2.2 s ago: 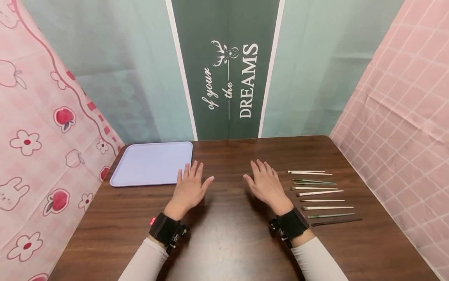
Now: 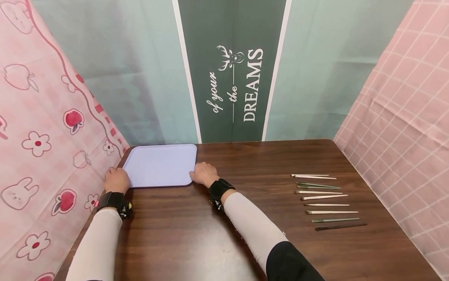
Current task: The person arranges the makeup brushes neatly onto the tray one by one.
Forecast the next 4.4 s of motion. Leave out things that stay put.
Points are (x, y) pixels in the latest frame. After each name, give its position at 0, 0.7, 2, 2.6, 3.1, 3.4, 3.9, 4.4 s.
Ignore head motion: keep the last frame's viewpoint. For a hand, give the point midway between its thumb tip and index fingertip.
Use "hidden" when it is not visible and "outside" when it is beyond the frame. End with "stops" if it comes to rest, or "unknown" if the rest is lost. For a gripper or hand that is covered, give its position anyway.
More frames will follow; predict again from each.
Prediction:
lavender plastic tray: (159, 165) (166, 166) (197, 182) (218, 190) (231, 194) (234, 195) stops
left hand: (120, 176) (126, 179) (157, 198) (177, 205) (191, 209) (195, 211) stops
right hand: (197, 174) (205, 179) (244, 197) (269, 205) (285, 211) (289, 213) stops

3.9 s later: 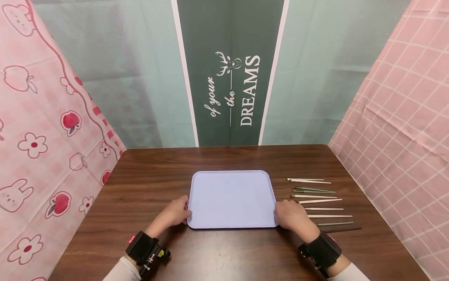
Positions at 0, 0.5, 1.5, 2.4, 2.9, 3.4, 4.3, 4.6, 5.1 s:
black makeup brush: (337, 230) (337, 230) (337, 230) (337, 230) (328, 227) (325, 224) (316, 212) (306, 207) (283, 205)
right hand: (285, 215) (285, 215) (313, 214) (337, 232) (337, 234) (336, 234) (324, 222) (315, 215) (290, 203)

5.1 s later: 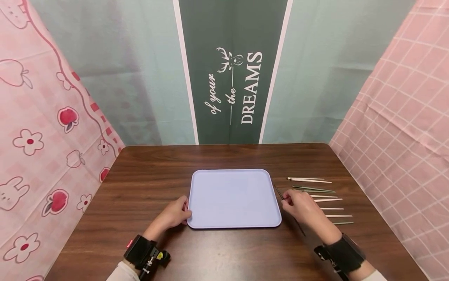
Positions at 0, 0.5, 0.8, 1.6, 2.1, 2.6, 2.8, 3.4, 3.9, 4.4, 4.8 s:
black makeup brush: (290, 211) (266, 201) (251, 200) (216, 196) (200, 197) stops
right hand: (291, 203) (269, 194) (253, 194) (221, 191) (205, 191) (202, 192) (201, 192) (201, 192) (201, 192) (205, 191) (226, 193)

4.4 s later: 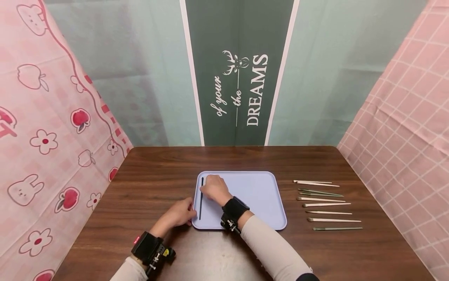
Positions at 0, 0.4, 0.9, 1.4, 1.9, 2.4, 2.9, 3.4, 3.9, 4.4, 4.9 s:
right hand: (210, 192) (230, 194) (260, 197) (279, 201) (298, 209) (317, 216) (339, 223) (343, 231) stops

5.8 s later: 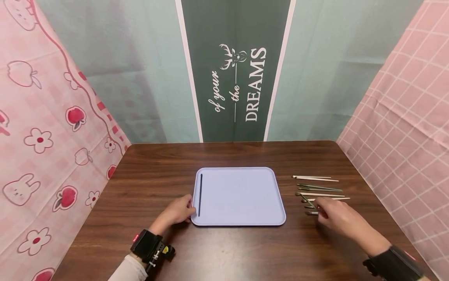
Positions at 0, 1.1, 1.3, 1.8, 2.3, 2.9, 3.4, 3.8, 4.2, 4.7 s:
green makeup brush: (316, 209) (283, 205) (273, 203) (256, 201) (242, 198) (231, 197) (221, 196) (215, 195) (211, 194) (208, 195)
right hand: (328, 216) (287, 200) (278, 198) (261, 195) (248, 193) (236, 193) (226, 196) (219, 196) (215, 195) (212, 197)

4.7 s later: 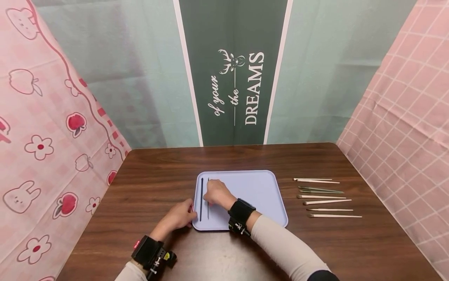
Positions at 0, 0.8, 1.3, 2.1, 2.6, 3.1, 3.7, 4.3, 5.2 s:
right hand: (213, 201) (211, 201) (210, 200) (212, 201) (222, 199) (234, 200) (256, 203) (274, 207) (304, 212)

